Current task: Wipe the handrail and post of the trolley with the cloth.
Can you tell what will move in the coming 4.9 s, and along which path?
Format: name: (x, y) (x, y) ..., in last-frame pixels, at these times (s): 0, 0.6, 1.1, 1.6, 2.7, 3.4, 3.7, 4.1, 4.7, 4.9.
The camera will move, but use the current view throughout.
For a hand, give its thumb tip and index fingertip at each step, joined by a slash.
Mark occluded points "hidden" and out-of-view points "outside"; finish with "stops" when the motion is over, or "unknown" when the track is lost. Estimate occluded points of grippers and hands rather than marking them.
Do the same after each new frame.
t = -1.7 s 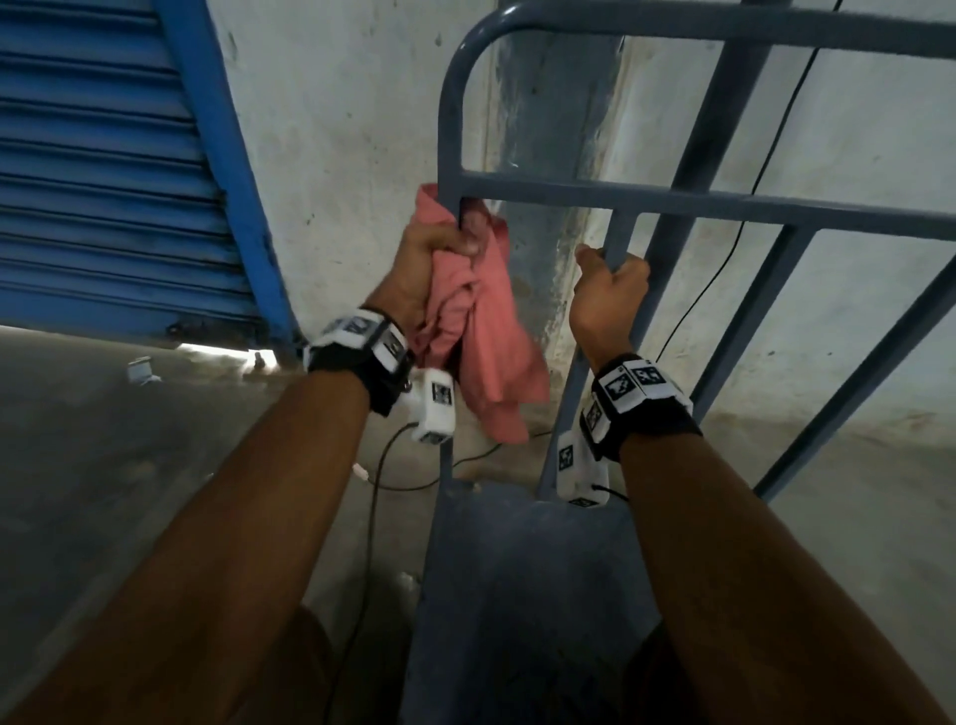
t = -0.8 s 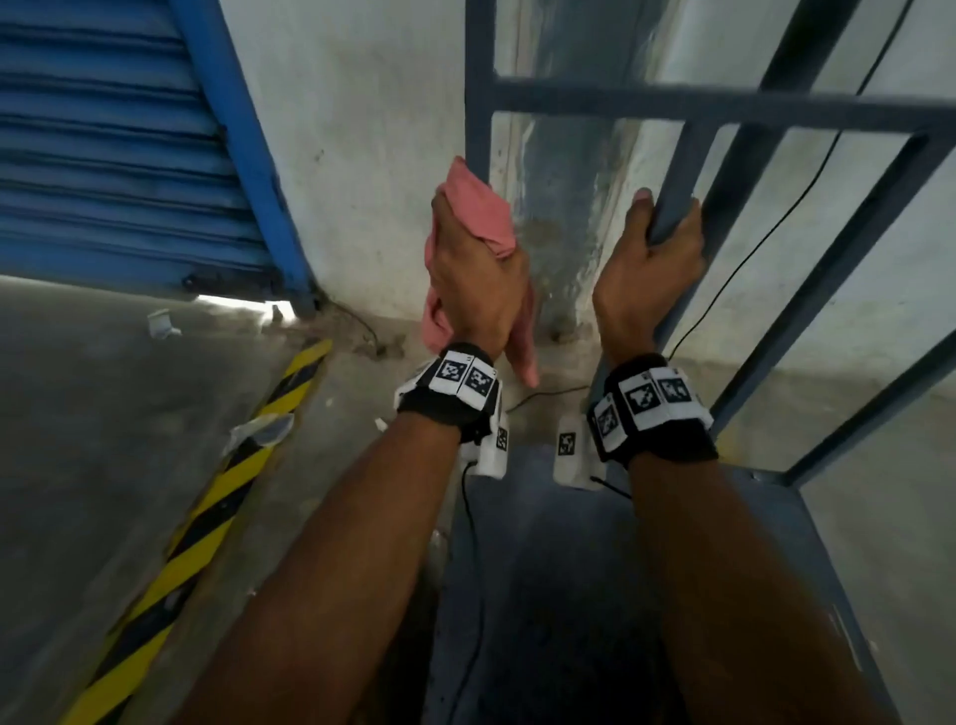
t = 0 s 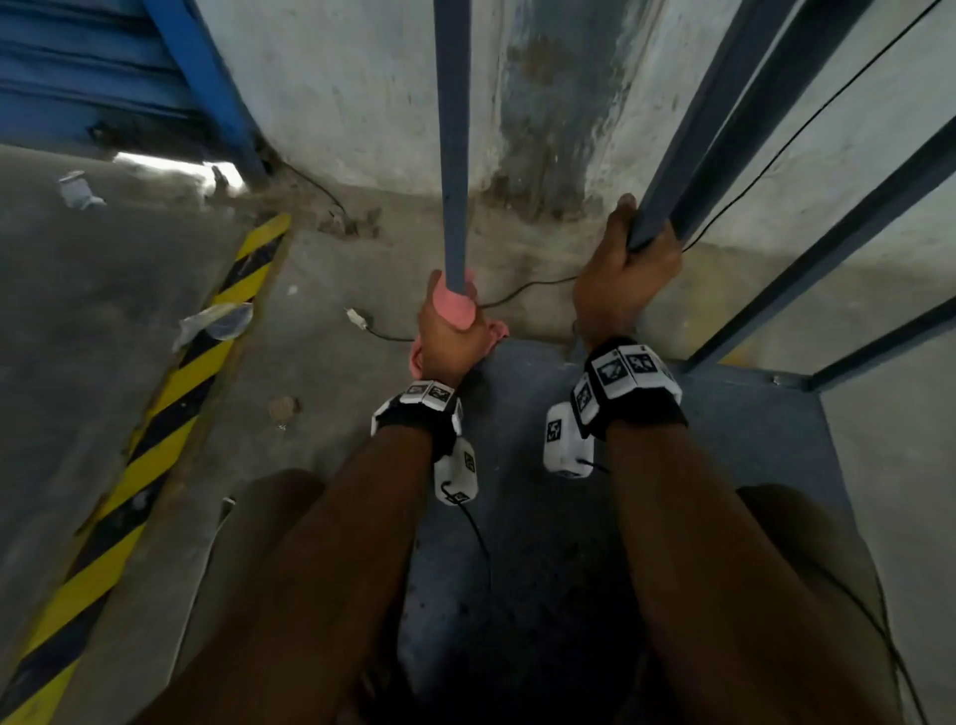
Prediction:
pink cloth: (456, 314) (453, 373) (445, 372) (473, 310) (759, 234) (724, 45) (717, 73) (729, 40) (706, 72) (727, 55)
left hand: (496, 314)/(468, 275) (476, 398)/(464, 354) (503, 391)/(500, 376) (436, 219)/(496, 264) outside outside outside outside outside outside
right hand: (626, 202)/(617, 241) (627, 198)/(616, 239) (628, 198)/(622, 237) (627, 200)/(618, 242) (809, 201)/(839, 162) outside outside outside outside outside

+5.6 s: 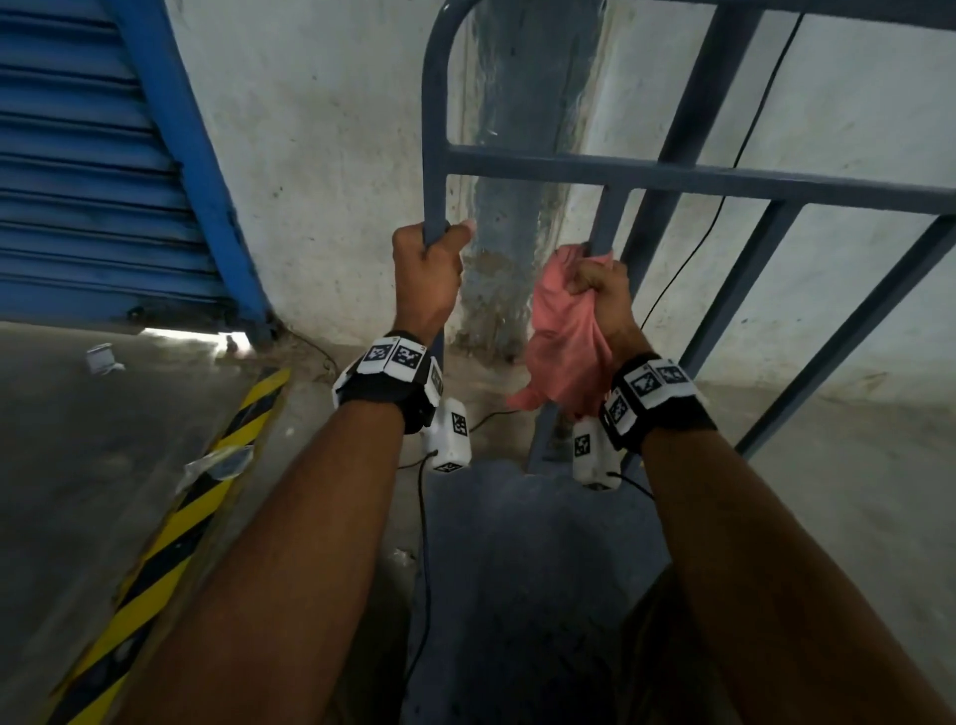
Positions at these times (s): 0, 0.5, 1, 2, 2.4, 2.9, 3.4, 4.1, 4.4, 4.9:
pink cloth: (565, 335) (529, 402) (561, 347) (558, 358) (547, 387) (535, 423) (542, 371) (521, 460) (516, 448) (508, 468)
left hand: (470, 225)/(451, 256) (474, 223)/(454, 254) (476, 246)/(449, 264) (469, 247)/(454, 267) (464, 288)/(451, 312) (462, 299)/(448, 326) (464, 304)/(458, 327) (458, 350)/(448, 378) stops
right hand: (569, 286)/(577, 282) (549, 338)/(547, 345) (551, 281)/(556, 274) (550, 289)/(553, 292) (544, 323)/(546, 330) (537, 357)/(534, 365) (545, 299)/(546, 306) (517, 404)/(524, 407) (533, 390)/(535, 395) (529, 411)/(536, 416)

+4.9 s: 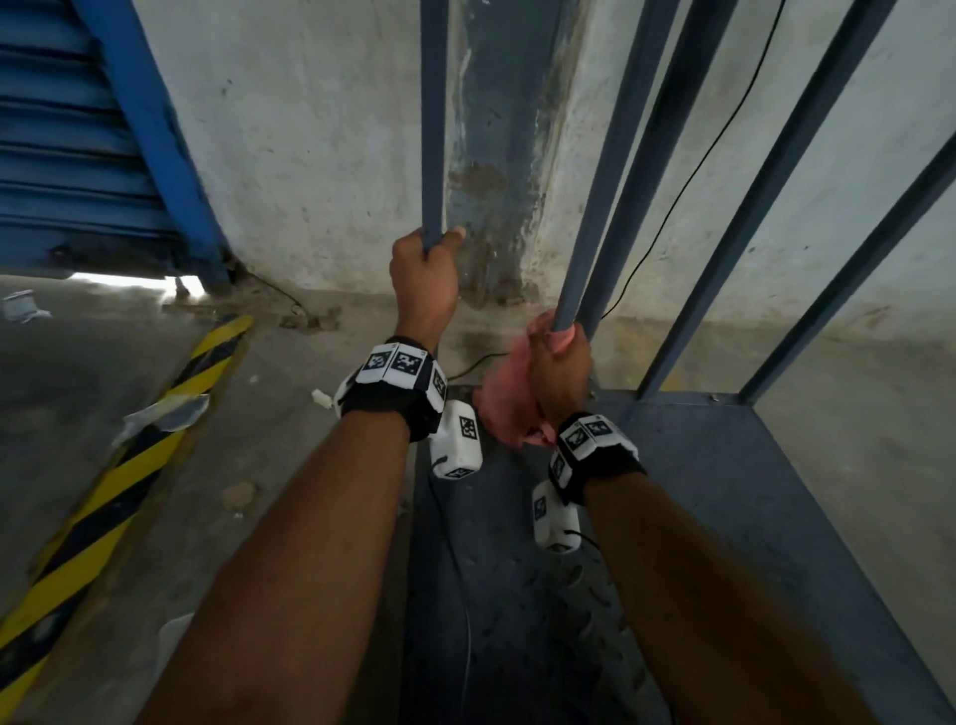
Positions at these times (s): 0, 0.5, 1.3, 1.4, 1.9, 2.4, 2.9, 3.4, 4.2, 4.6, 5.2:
pink cloth: (515, 389) (514, 402) (524, 406) (524, 398) (524, 346) (673, 58) outside (717, 9) outside (810, 44) (772, 155)
left hand: (460, 230)/(446, 256) (458, 229)/(449, 252) (457, 284)/(440, 249) (455, 290)/(439, 260) (455, 271)/(438, 246) outside outside outside outside outside outside
right hand: (539, 319)/(545, 328) (543, 339)/(554, 351) (551, 373)/(560, 355) unknown

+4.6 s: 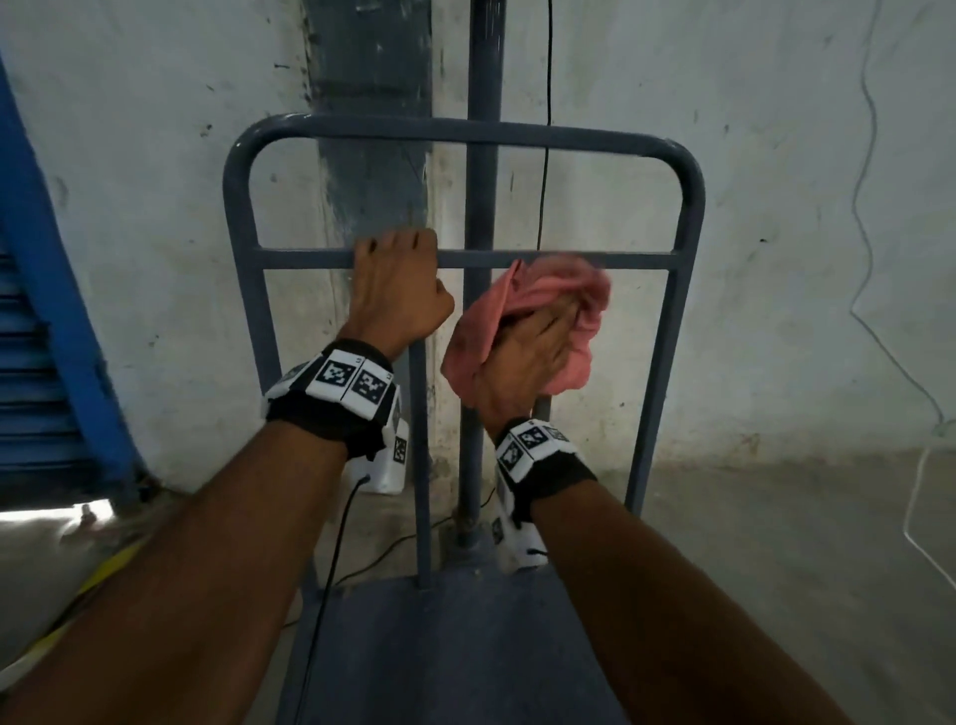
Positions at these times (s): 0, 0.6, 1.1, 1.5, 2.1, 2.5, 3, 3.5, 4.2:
pink cloth: (523, 311) (531, 372) (527, 392) (519, 361) (516, 403) (513, 400) (511, 387) (515, 365) (514, 391)
left hand: (440, 281)/(432, 253) (424, 301)/(403, 300) (429, 300)/(435, 310) stops
right hand: (483, 307)/(566, 294) (541, 315)/(528, 332) (534, 340)/(527, 346) (537, 293)/(530, 320) (541, 352)/(535, 355) (538, 360)/(540, 357) (540, 352)/(542, 345) (544, 337)/(547, 330) (542, 363)/(546, 353)

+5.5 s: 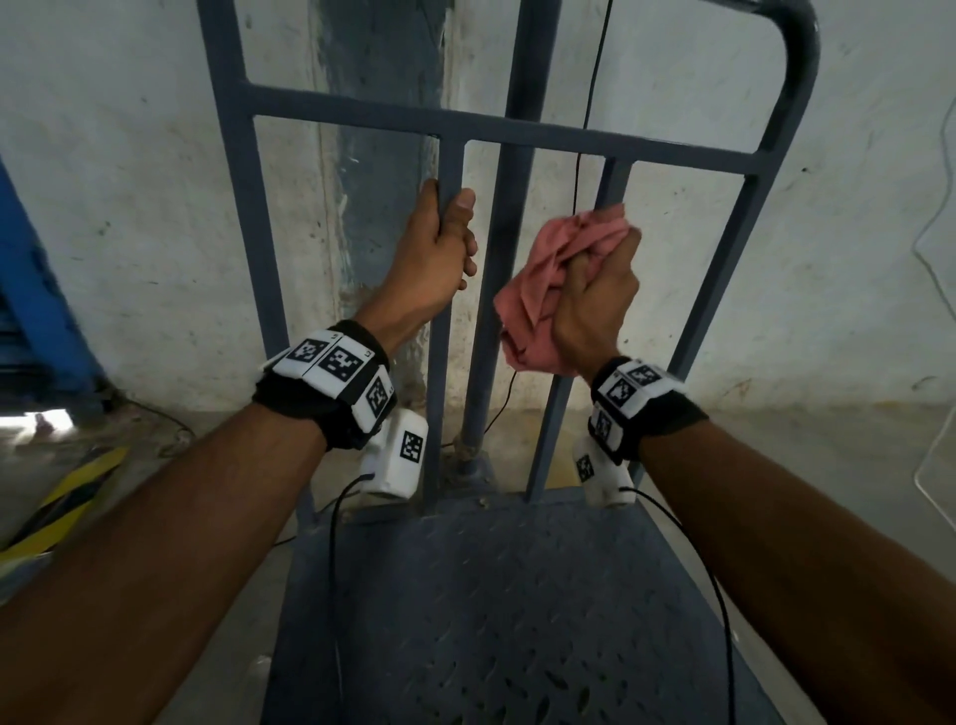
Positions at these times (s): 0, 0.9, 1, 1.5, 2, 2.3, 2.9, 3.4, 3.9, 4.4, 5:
pink cloth: (547, 284) (552, 311) (557, 324) (548, 404) (520, 466) (521, 468) (520, 463) (511, 489) (531, 435) (555, 290) (574, 232)
left hand: (466, 186)/(470, 201) (487, 239)/(474, 269) (486, 261)/(473, 288) (475, 294)/(462, 309) (472, 295)/(465, 309) (473, 296)/(468, 300) (461, 383)/(457, 394) (455, 388)/(455, 397) (467, 387)/(452, 385) (475, 282)/(428, 260) (479, 185)/(454, 74)
right hand: (593, 247)/(597, 235) (585, 255)/(568, 266) (578, 267)/(563, 281) (551, 345)/(547, 354) (537, 422)/(525, 423) (540, 418)/(532, 422) (544, 425)/(530, 417) (534, 434)/(540, 446) (551, 386)/(557, 396) (594, 254)/(610, 232) (613, 226)/(629, 198)

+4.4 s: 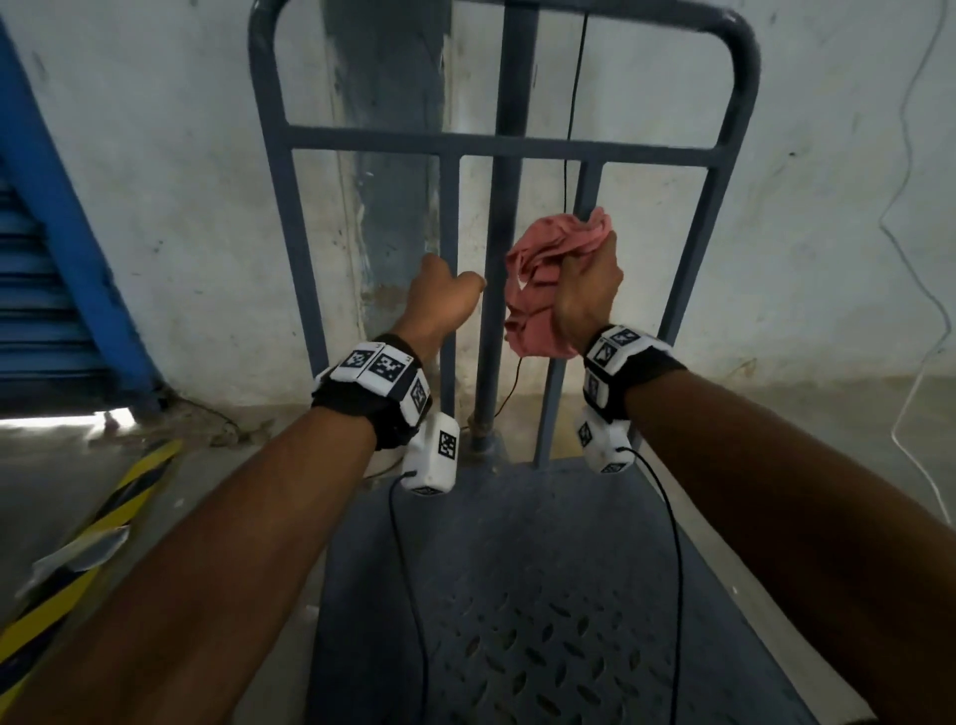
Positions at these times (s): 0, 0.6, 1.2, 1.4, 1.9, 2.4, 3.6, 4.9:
pink cloth: (545, 278) (555, 228) (544, 183) (586, 184) (618, 193) (627, 172) (648, 177) (561, 307)
left hand: (475, 275)/(436, 258) (471, 194)/(447, 109) (472, 192)/(432, 128) (465, 198)/(442, 134) (588, 160)/(564, 144) (599, 154)/(559, 158) (586, 176)/(558, 136) (549, 197)/(553, 145)
right hand: (576, 245)/(591, 225) (586, 221)/(600, 197) (545, 130)/(548, 151) (595, 119)/(610, 158) (602, 104)/(619, 127) (636, 113)/(652, 147) (659, 143)/(661, 144) (571, 253)/(562, 261)

